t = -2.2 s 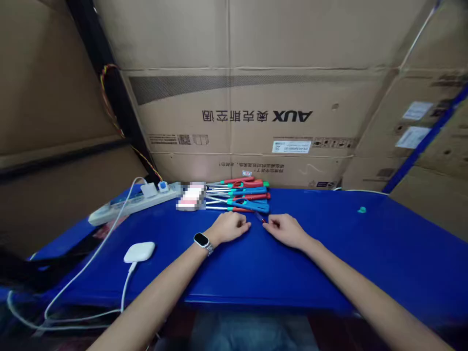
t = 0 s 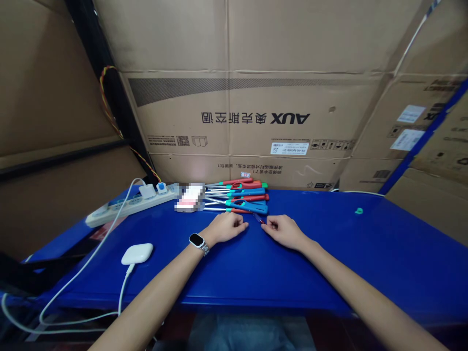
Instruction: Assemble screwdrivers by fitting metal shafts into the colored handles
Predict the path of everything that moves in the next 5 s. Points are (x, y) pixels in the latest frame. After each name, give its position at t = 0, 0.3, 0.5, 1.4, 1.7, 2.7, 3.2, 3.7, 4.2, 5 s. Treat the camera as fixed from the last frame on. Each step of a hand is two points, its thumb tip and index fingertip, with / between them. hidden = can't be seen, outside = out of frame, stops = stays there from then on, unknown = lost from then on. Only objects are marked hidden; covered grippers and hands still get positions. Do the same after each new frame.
blue-handled tool with long metal shaft: (240, 205) (240, 205) (240, 205) (238, 204) (244, 207) (254, 220) (251, 224) (253, 222) (249, 227) (250, 232)
small purple screwdriver: (262, 223) (262, 224) (270, 231) stops
small green plastic cap: (228, 203) (228, 203) (228, 203) (232, 204) (234, 204) (246, 209) (243, 211) (244, 209) (227, 187) (219, 186)
left hand: (249, 224)/(237, 232) (249, 224)/(238, 232) (248, 224)/(238, 233) (234, 206)/(232, 207) (230, 208)/(233, 200) (231, 196)/(225, 181) (240, 198)/(239, 204) (246, 204)/(246, 208) (226, 180)/(226, 185) (222, 183)/(218, 187)
right hand: (263, 225)/(274, 232) (263, 225)/(274, 231) (263, 218)/(266, 217) (249, 208)/(252, 204) (255, 214)/(258, 210) (242, 205)/(242, 210) (241, 207)/(239, 213) (241, 200)/(240, 211) (237, 208)/(236, 216) (237, 214)/(235, 221)

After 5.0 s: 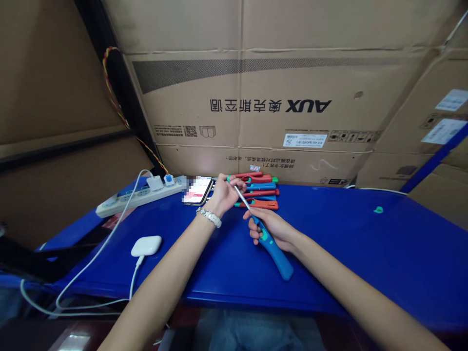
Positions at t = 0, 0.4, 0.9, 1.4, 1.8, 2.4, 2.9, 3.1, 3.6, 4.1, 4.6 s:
blue-handled tool with long metal shaft: (261, 228) (264, 221) (262, 219) (260, 209) (252, 196) (248, 198) (249, 194) (248, 193) (246, 196) (248, 200) (246, 202)
left hand: (231, 176)/(228, 181) (226, 179)/(227, 184) (234, 193)/(235, 191) (260, 199)/(257, 199) (251, 197)/(249, 189) (251, 201)/(246, 193) (249, 192)/(242, 191) (248, 191)/(240, 190) (246, 188)/(245, 193) (244, 191)/(249, 191) (243, 190)/(249, 196)
right hand: (247, 209)/(245, 216) (255, 204)/(251, 209) (258, 210)/(249, 201) (248, 209)/(247, 190) (252, 209)/(251, 198) (250, 210)/(246, 198) (255, 198)/(248, 201) (254, 195)/(246, 196) (252, 206)/(247, 201) (256, 210)/(253, 212) (255, 210)/(249, 210)

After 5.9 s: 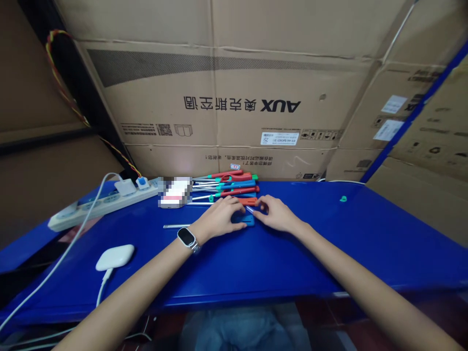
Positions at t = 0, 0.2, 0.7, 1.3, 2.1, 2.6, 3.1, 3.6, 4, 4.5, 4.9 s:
blue-handled tool with long metal shaft: (218, 223) (217, 224) (208, 221) (205, 222) (209, 226) stops
small purple screwdriver: (255, 213) (256, 216) (246, 187) (241, 193) (240, 194) (242, 194) (243, 193) hidden hidden hidden hidden
left hand: (245, 226)/(243, 217) (248, 226)/(246, 219) (241, 225)/(239, 216) (238, 224)/(237, 214) (239, 214)/(239, 203) (247, 187)/(243, 187) (246, 186)/(249, 185) (246, 185)/(247, 183) (249, 186)/(241, 189) (247, 185)/(243, 187) (245, 184)/(248, 185)
right hand: (255, 212)/(254, 207) (251, 213)/(255, 214) (243, 189)/(249, 187) (237, 194)/(242, 196) (238, 193)/(236, 199) (234, 195)/(240, 194) (238, 194)/(239, 200) (236, 195)/(239, 198) (234, 195)/(242, 195) (236, 195)/(238, 191) (239, 195)/(237, 198)

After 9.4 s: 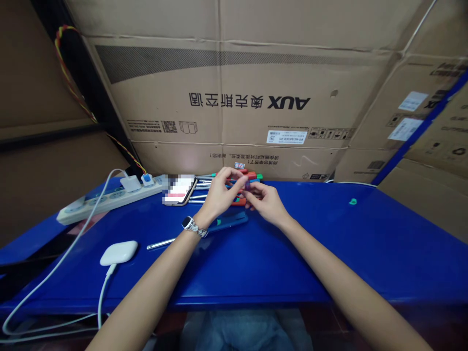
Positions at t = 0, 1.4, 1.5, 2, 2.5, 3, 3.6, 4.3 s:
blue-handled tool with long metal shaft: (211, 226) (207, 229) (208, 230) (209, 230) (210, 227) (208, 222) (218, 230) (220, 235)
small purple screwdriver: (248, 190) (264, 234) stops
left hand: (245, 179)/(242, 179) (239, 217)/(241, 217) (239, 215)/(241, 216) (238, 220)/(241, 219) (240, 223)/(242, 222) (236, 206)/(236, 208) (241, 196)/(242, 196) (243, 194)/(239, 195)
right hand: (241, 193)/(242, 194) (241, 223)/(241, 215) (241, 225)/(243, 217) (241, 227)/(243, 218) (240, 227)/(244, 219) (241, 222)/(241, 214) (248, 198)/(242, 193) (244, 196)/(237, 192)

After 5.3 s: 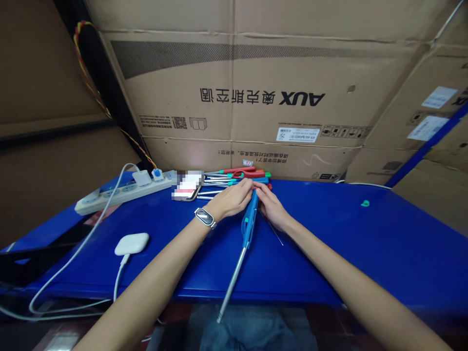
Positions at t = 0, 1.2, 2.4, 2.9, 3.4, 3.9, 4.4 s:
blue-handled tool with long metal shaft: (246, 237) (258, 236) stops
left hand: (251, 192)/(252, 194) (249, 191)/(248, 194) (248, 193)/(251, 194) (251, 189)/(246, 195) (246, 184)/(244, 193) (249, 189)/(249, 194) (249, 190)/(249, 195)

